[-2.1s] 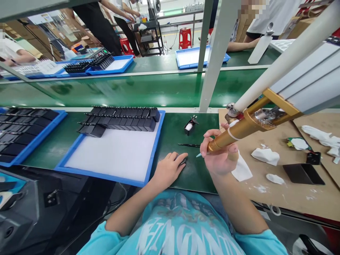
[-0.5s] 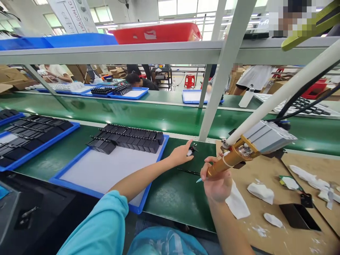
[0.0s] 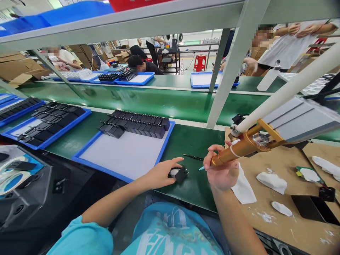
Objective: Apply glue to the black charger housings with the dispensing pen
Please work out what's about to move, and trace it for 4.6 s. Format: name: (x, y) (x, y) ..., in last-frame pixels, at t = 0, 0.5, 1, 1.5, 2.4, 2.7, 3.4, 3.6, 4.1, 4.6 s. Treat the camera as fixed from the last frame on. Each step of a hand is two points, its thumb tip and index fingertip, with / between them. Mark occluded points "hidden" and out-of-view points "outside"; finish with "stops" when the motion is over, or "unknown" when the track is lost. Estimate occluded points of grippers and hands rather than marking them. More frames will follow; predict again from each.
gold glue dispensing pen: (248, 145) (243, 146) (237, 146) (234, 147) (229, 146) (235, 144) (246, 144) (247, 143) (247, 145) (251, 144)
black charger housing: (178, 174) (177, 176) (178, 176) (178, 176) (182, 175) (178, 173) (180, 176) (180, 177) (181, 172) (147, 148)
left hand: (175, 179)/(184, 158) (174, 170)/(176, 161) (183, 179)/(181, 171) (183, 180)/(181, 172) (188, 178)/(186, 165) (184, 176)/(183, 165) (185, 176)/(190, 173) (183, 177)/(190, 174) (182, 171)/(183, 162) (148, 145)/(147, 136)
right hand: (236, 160)/(225, 148) (230, 161)/(219, 144) (219, 164)/(209, 144) (218, 163)/(206, 146) (214, 163)/(200, 145) (223, 159)/(209, 141) (234, 159)/(221, 142) (235, 159)/(222, 142) (236, 158)/(222, 144) (239, 159)/(226, 141)

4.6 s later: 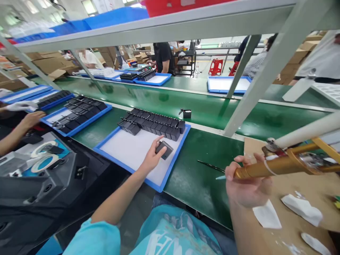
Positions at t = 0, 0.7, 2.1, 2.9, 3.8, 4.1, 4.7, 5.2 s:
gold glue dispensing pen: (290, 163) (286, 164) (287, 166) (284, 165) (270, 158) (269, 158) (264, 156) (264, 159)
black charger housing: (164, 149) (138, 129) (140, 131) stops
black charger housing: (186, 114) (186, 114) (196, 175) (193, 174) (192, 178) (192, 178) stops
left hand: (165, 146)/(163, 136) (142, 119)/(136, 110) (186, 181)/(200, 168) (196, 182)/(194, 159) (196, 183)/(190, 172) (196, 183)/(191, 172) (199, 183)/(194, 172) (201, 183)/(196, 171)
right hand: (272, 177)/(255, 154) (274, 178)/(255, 153) (274, 182)/(255, 158) (270, 179)/(252, 156) (246, 173)/(231, 153) (248, 174)/(232, 154) (241, 173)/(228, 149) (240, 177)/(225, 154)

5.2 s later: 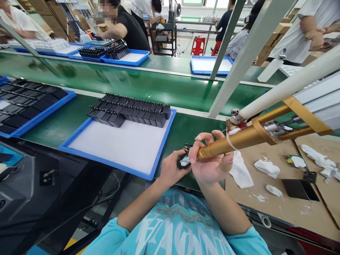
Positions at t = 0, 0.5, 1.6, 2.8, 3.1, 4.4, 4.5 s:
gold glue dispensing pen: (252, 133) (262, 130) (279, 99) stops
black charger housing: (184, 161) (181, 156) (179, 153) (183, 155) stops
black tweezers: (189, 145) (189, 145) (199, 139) (204, 150) (204, 149) (206, 152) (204, 152)
left hand: (190, 164)/(185, 154) (186, 159)/(182, 151) (184, 157)/(179, 147) (189, 160)/(183, 149) stops
right hand: (229, 154)/(213, 134) (236, 145)/(229, 135) (201, 147)/(200, 146) (198, 161)/(197, 158) (200, 160)/(199, 157) (200, 162)/(198, 161) (200, 162)/(197, 162)

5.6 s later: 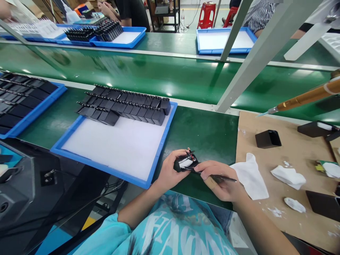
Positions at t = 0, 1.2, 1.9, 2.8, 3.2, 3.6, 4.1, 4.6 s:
black charger housing: (186, 162) (185, 152) (191, 158) (190, 162) stops
black tweezers: (214, 175) (232, 154) (230, 155) (230, 154) (232, 155) (234, 155) stops
left hand: (189, 168)/(186, 154) (192, 156)/(190, 144) (193, 163)/(198, 144) (198, 164)/(201, 160) (197, 166)/(196, 157) stops
right hand: (206, 176)/(202, 179) (225, 155)/(228, 152) (223, 156)/(223, 153) (222, 155)/(223, 153) (224, 156)/(226, 154) stops

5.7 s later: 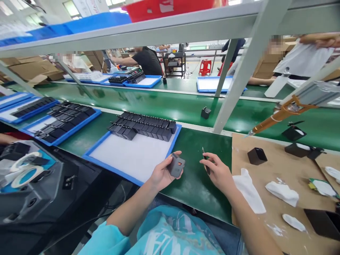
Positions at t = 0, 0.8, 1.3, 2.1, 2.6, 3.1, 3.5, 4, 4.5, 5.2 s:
black charger housing: (176, 166) (133, 132) (135, 136) stops
black charger housing: (206, 113) (206, 113) (206, 113) (206, 113) (178, 107) (185, 122) (185, 174) (183, 173) (184, 175) (181, 170)
black charger housing: (293, 133) (293, 133) (293, 133) (293, 133) (293, 133) (293, 133) (293, 133) (293, 133) (196, 116) (197, 136)
left hand: (173, 156)/(181, 153) (143, 129)/(141, 121) unknown

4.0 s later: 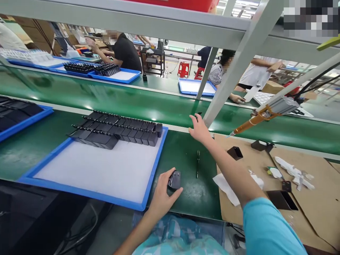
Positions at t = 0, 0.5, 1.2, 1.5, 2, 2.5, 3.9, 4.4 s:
gold glue dispensing pen: (258, 119) (258, 119) (258, 119) (253, 125) (245, 153) (239, 155) (240, 156) (252, 157)
black charger housing: (174, 180) (174, 182) (173, 177) (175, 178) (175, 180) (175, 181) (181, 180) (180, 178)
black charger housing: (198, 116) (187, 119) (187, 140) stops
left hand: (178, 186)/(175, 169) (180, 188)/(175, 170) (170, 180)/(167, 167) (169, 177)/(171, 170) (179, 183)/(174, 174) (181, 184)/(176, 174) (187, 183)/(183, 169) (181, 175)/(182, 165)
right hand: (190, 128)/(190, 117) (185, 124)/(187, 109) unknown

